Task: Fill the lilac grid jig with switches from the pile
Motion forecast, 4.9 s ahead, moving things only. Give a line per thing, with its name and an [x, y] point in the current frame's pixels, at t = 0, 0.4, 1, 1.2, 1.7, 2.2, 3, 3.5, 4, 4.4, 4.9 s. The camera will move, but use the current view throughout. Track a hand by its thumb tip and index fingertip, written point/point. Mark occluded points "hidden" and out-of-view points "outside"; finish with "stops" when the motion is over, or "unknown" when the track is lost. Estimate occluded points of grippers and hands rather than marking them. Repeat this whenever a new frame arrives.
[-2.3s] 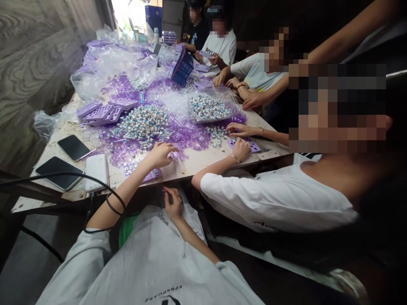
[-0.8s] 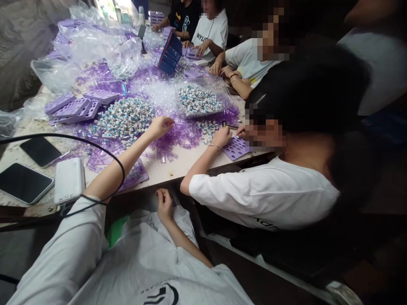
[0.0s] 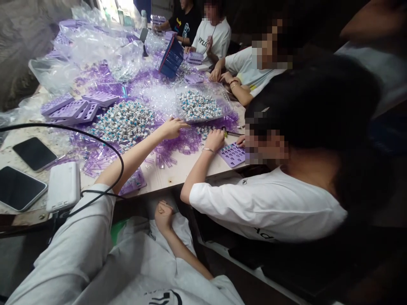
lilac grid jig filled with switches: [129, 182] [129, 182] [129, 182] [129, 182] [129, 182] [126, 180] stops
small clear purple plastic covers: hidden hidden hidden [186, 137] [142, 174] [156, 167] [152, 174] [151, 168] [150, 171] stops
left hand: [179, 131]/[190, 128] [186, 132]/[190, 132] [198, 133]/[196, 133] [185, 138]/[185, 139] [138, 171]/[142, 177] [139, 186]/[140, 183] [140, 185]/[141, 184] [139, 184]/[141, 182] [140, 185]/[142, 183] [139, 184]/[141, 183] [137, 187]/[139, 184]
right hand: [159, 202]/[165, 214] [160, 201]/[163, 214] [158, 201]/[163, 212] [156, 210]/[163, 221] [145, 181]/[145, 174] [153, 173]/[157, 167] [148, 177]/[151, 172] stops

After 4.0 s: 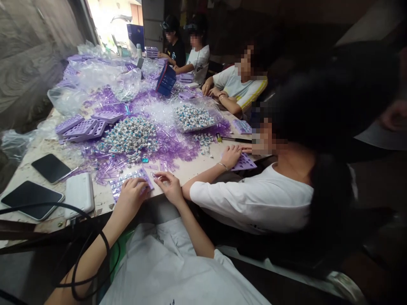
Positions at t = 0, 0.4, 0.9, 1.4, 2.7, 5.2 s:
small clear purple plastic covers: [156, 175] [155, 175] [155, 178] [153, 180] [147, 187] hidden
left hand: [147, 189]/[149, 188] [146, 188]/[148, 188] [145, 191]/[147, 189] [146, 193]/[145, 186] [143, 198]/[148, 189] [131, 189]/[132, 177]
right hand: [154, 180]/[154, 176] [155, 180]/[154, 176] [155, 181]/[154, 177] [152, 185]/[151, 178] [153, 191]/[144, 187] [150, 192]/[145, 186]

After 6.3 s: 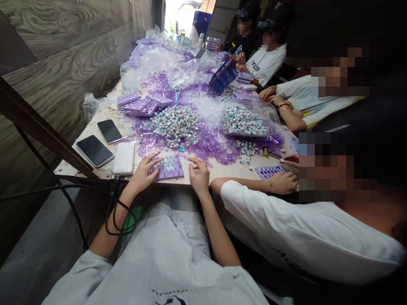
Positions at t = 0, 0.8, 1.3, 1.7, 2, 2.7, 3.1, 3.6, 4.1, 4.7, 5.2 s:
lilac grid jig filled with switches: [168, 167] [167, 168] [162, 163] [163, 161] [163, 160] [162, 163] stops
small white and blue switch: hidden [182, 145] [181, 158] [171, 171] [170, 173] [170, 178] [170, 179] [169, 179] [171, 177] hidden hidden
left hand: [159, 167]/[165, 159] [161, 172]/[165, 162] [165, 167]/[159, 158] [171, 171]/[170, 170] [170, 175]/[168, 174] [168, 181]/[168, 174] [163, 180]/[165, 174] [165, 181]/[167, 173] stops
right hand: [192, 163]/[187, 158] [183, 147]/[183, 146] [179, 159]/[181, 156] [172, 173]/[172, 169] [172, 178]/[169, 173] [171, 178]/[172, 175] [171, 180]/[169, 178] stops

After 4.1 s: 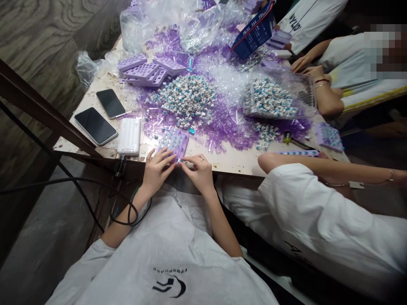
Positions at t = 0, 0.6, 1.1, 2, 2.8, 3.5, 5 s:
small clear plastic cover: hidden hidden hidden hidden hidden [222, 90] [182, 158]
right hand: [182, 162]/[180, 160] [181, 161]/[177, 160] [181, 161]/[177, 161] [181, 152]/[181, 149] [216, 97]/[214, 89] [225, 94]/[223, 90] [184, 159]/[183, 157]

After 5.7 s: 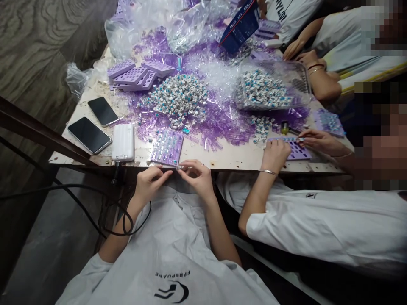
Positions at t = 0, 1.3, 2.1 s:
left hand: [169, 173]/[166, 180] [170, 170]/[177, 161] [171, 169]/[177, 164]
right hand: [180, 170]/[179, 166] [179, 167]/[171, 161] [182, 169]/[172, 162]

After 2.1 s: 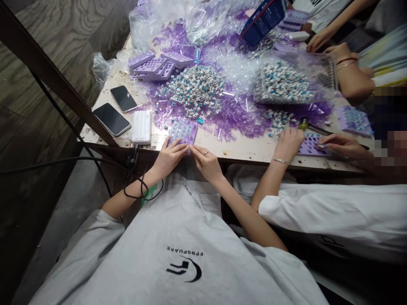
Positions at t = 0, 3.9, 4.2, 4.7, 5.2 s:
lilac grid jig filled with switches: [182, 134] [276, 147] stops
empty lilac grid jig: [141, 58] [141, 58] [141, 58] [136, 48] [141, 19]
left hand: [185, 153]/[191, 149] [161, 53]/[157, 50] [149, 49]/[144, 46] [148, 38]/[135, 38] outside/[132, 2]
right hand: [196, 154]/[187, 146] [350, 152]/[337, 165] [364, 150]/[337, 160] unknown

